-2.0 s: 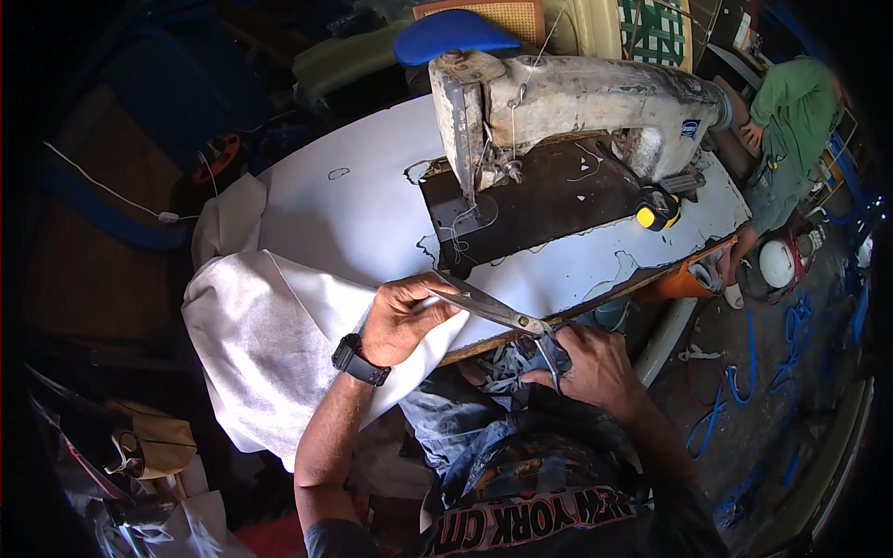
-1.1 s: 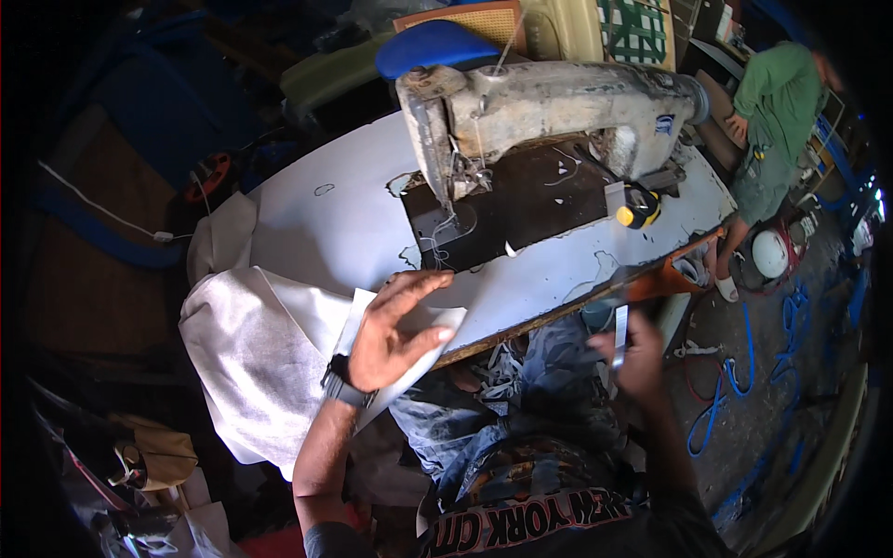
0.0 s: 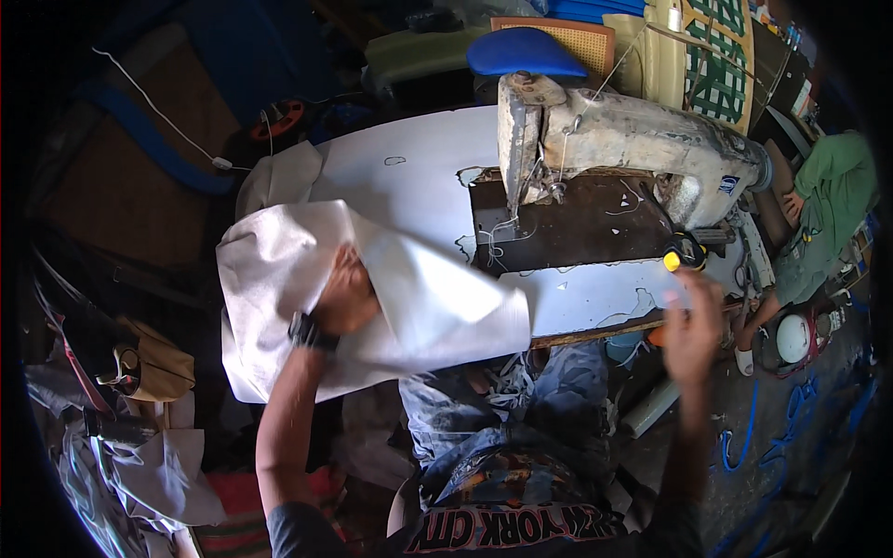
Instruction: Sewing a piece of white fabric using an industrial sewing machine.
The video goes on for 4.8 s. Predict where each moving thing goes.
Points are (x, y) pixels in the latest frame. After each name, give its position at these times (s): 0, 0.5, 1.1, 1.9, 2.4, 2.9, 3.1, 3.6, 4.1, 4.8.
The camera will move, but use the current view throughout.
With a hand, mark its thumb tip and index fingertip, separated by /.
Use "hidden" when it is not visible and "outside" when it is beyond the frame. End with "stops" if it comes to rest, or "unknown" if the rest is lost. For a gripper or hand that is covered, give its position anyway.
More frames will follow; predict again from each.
large white fabric panel: (342, 300) (335, 292) (369, 275) (396, 259) (390, 272) stops
small white fabric piece: (726, 327) (726, 327) (726, 327) (731, 329) (740, 322) (616, 360) (594, 384) (481, 406) (507, 396) (523, 393)
left hand: (388, 289)/(386, 249) (345, 233)/(344, 193) (417, 244)/(419, 218) (469, 285)/(471, 259) (494, 310)/(492, 285) (588, 416)/(619, 358) (559, 383)/(588, 345) (477, 402)/(470, 385) (463, 399)/(456, 384) (486, 387)/(487, 377)
right hand: (672, 297)/(682, 277) (413, 401)/(421, 349) (644, 419)/(648, 417) (738, 328)/(734, 327) (753, 322)/(751, 325) (614, 381)/(622, 375) (575, 399)/(586, 376) (598, 341)/(592, 348) (549, 384)/(545, 367) (534, 416)/(522, 404)

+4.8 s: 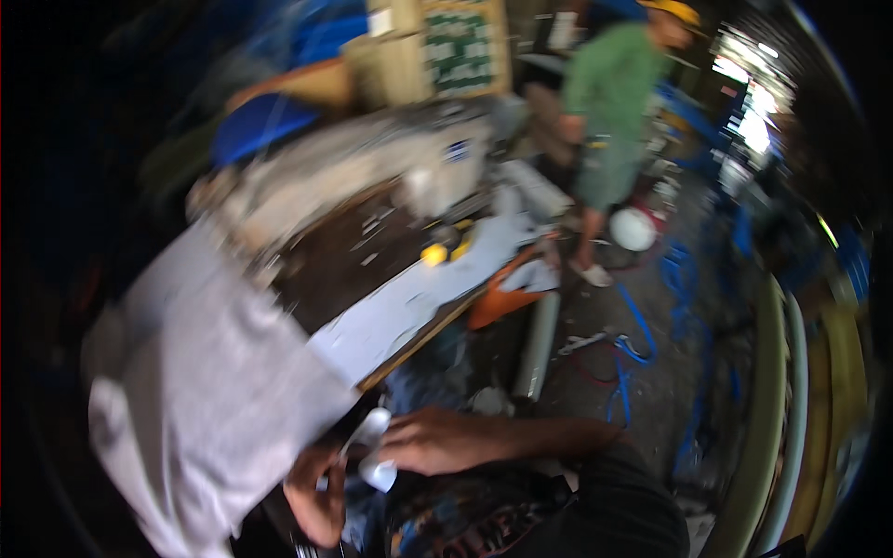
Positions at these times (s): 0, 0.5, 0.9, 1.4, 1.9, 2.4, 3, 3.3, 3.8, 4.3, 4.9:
small white fabric piece: (373, 449) (389, 429) (393, 403) (400, 403) (436, 412) (405, 419) (420, 429) (417, 434) (410, 441) (445, 442) (448, 445)
left hand: (340, 461)/(335, 453) (377, 427)/(371, 426) (403, 400)/(389, 401) (403, 401)/(397, 395) (415, 403)/(414, 398) (409, 400)/(412, 396) (424, 403)/(426, 404) (419, 405)/(418, 404) (415, 407)/(417, 409) (428, 420)/(437, 417) (434, 426)/(442, 416)
right hand: (398, 463)/(380, 458) (427, 452)/(429, 446) (433, 440)/(416, 436) (437, 439)/(441, 435) (463, 424)/(462, 418) (433, 412)/(437, 405) (435, 414)/(443, 407) (436, 416)/(442, 410) (433, 420)/(441, 416) (463, 432)/(463, 424) (457, 428)/(461, 422)

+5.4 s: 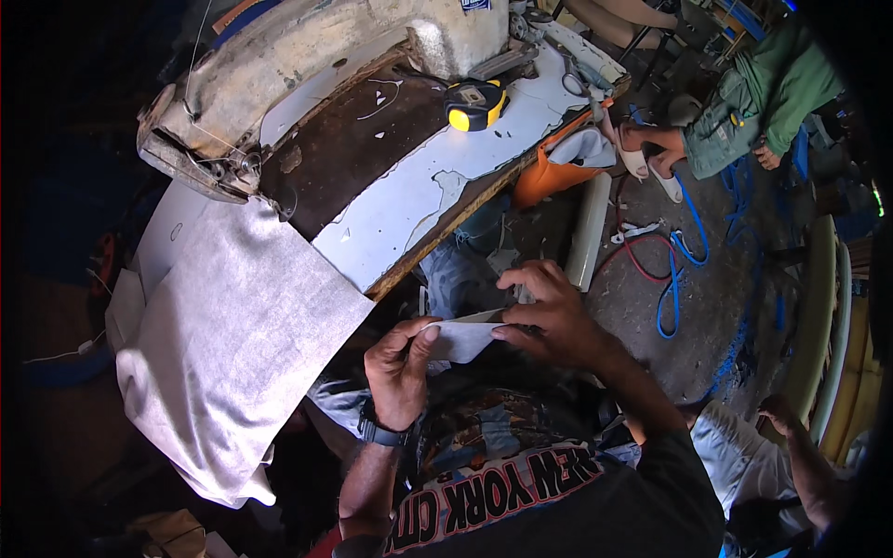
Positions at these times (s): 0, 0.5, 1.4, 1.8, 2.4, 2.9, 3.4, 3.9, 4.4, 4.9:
large metal scissors: (571, 67) (571, 67) (571, 67) (562, 55) (647, 104) (488, 326) (485, 331) (490, 335) (617, 104) (563, 53)
small white fabric piece: (462, 339) (451, 339) (457, 357) (437, 395) (428, 397) (416, 410) (412, 416) (409, 420) (126, 417) (268, 305)
left hand: (433, 331)/(435, 324) (411, 331)/(416, 322) (453, 346)/(448, 335) (435, 357)/(431, 349) (428, 355)/(426, 343) (422, 368)/(421, 349) (419, 375)/(418, 353) (419, 376)/(419, 359) (211, 339)/(207, 338) (207, 301)/(204, 281)
right hand: (500, 332)/(512, 317) (496, 314)/(504, 303) (473, 301)/(477, 298) (562, 89)/(561, 78) (636, 135)/(638, 136) (521, 373)/(536, 307) (524, 374)/(536, 315) (527, 371)/(542, 326) (582, 115)/(602, 130) (561, 72)/(579, 61)

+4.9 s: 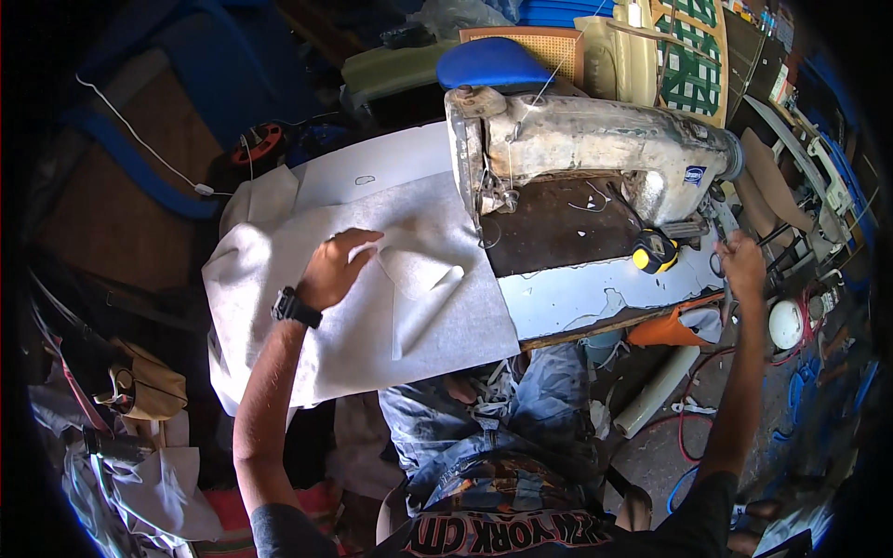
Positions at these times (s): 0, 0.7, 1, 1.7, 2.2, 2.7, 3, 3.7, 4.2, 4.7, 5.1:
large white fabric panel: (349, 307) (349, 307) (341, 307) (328, 317) (331, 307) (331, 304) (333, 303) (327, 301) (323, 315) (316, 313) (316, 312)
small white fabric piece: (419, 293) (413, 331) (423, 310) (414, 311) (420, 305) (422, 306) (422, 302) (422, 303) (421, 328) stops
left hand: (371, 252)/(378, 235) (395, 285)/(395, 272) (416, 250)/(413, 237) (404, 251)/(402, 247) (419, 241)/(408, 237) (422, 241)/(409, 235) (426, 238)/(414, 231) (425, 241)/(413, 234) (430, 280)/(418, 272) (398, 291)/(386, 284) (397, 277)/(385, 275)
right hand: (715, 252)/(730, 249) (470, 371)/(465, 338) (458, 368)/(445, 335) (461, 366)/(456, 350) (469, 361)/(460, 345) (472, 360)/(463, 345) (468, 364)/(462, 345) (467, 364)/(463, 346) (481, 301)/(468, 288) (466, 294)/(445, 284) (457, 301)/(447, 286)

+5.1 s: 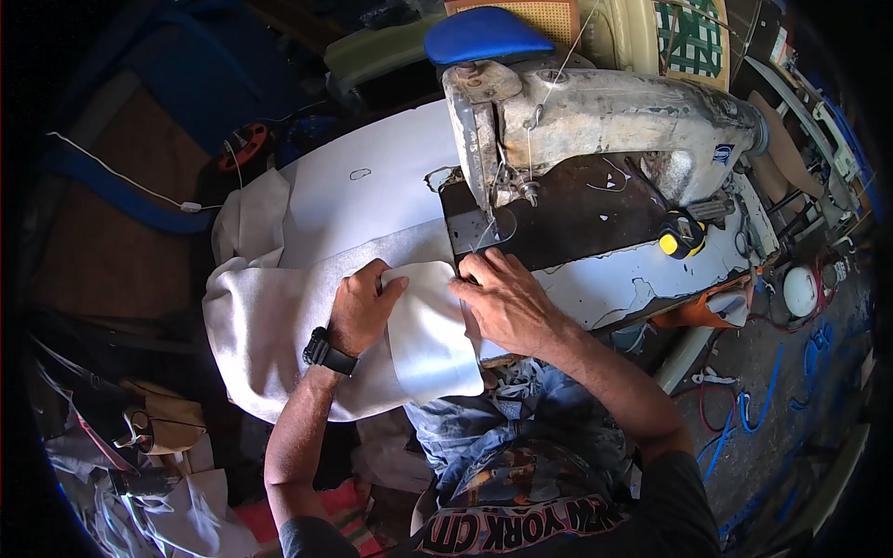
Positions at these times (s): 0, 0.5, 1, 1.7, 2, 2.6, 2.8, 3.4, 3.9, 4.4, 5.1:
small white fabric piece: (431, 332) (430, 330) (414, 319) (400, 303) (395, 299) (392, 293) (394, 293) (443, 327) (444, 324) stops
left hand: (402, 282)/(390, 280) (407, 279)/(390, 275) (399, 255)/(384, 256) (412, 236)/(399, 232) (420, 229)/(413, 223) (426, 226)/(418, 221) (425, 230)/(436, 223) (465, 263)/(489, 251) (467, 257)/(482, 243) (475, 254)/(476, 234) (483, 258)/(490, 249)
right hand: (470, 303)/(457, 287) (465, 308)/(461, 291) (458, 302)/(452, 269) (416, 317)/(431, 275) (417, 313)/(430, 276) (413, 313)/(425, 273) (415, 314)/(429, 277) (463, 353)/(479, 316) (460, 358)/(481, 312) (463, 354)/(482, 309) (473, 354)/(487, 312)

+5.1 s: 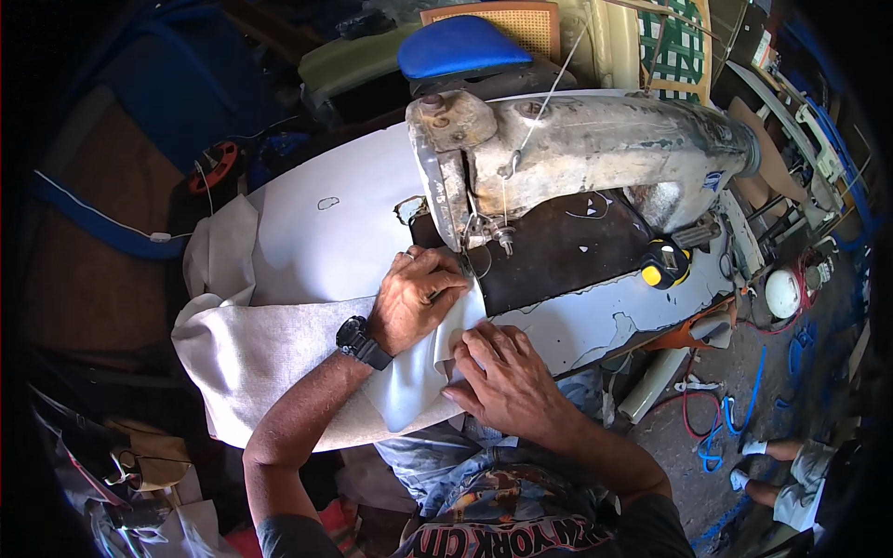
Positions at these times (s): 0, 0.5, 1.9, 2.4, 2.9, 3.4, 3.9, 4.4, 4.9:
large white fabric panel: (307, 363) (309, 357) (318, 351) (320, 353) (317, 359) (326, 356) stops
small white fabric piece: (423, 360) (423, 350) (421, 340) (423, 339) (415, 337) (459, 286) (459, 284) (460, 279) (456, 276)
left hand: (456, 293)/(464, 283) (459, 287)/(461, 277) (450, 272)/(456, 262) (450, 273)/(455, 263) (445, 269)/(449, 261) (442, 308)/(458, 286) (440, 321)/(465, 304) (441, 321)/(465, 304) (433, 312)/(459, 293)
right hand: (449, 394)/(462, 351) (452, 382)/(463, 339) (532, 283)/(535, 271) (737, 119)/(733, 118) (748, 142)/(738, 147) (502, 402)/(503, 365) (467, 433)/(461, 380) stops

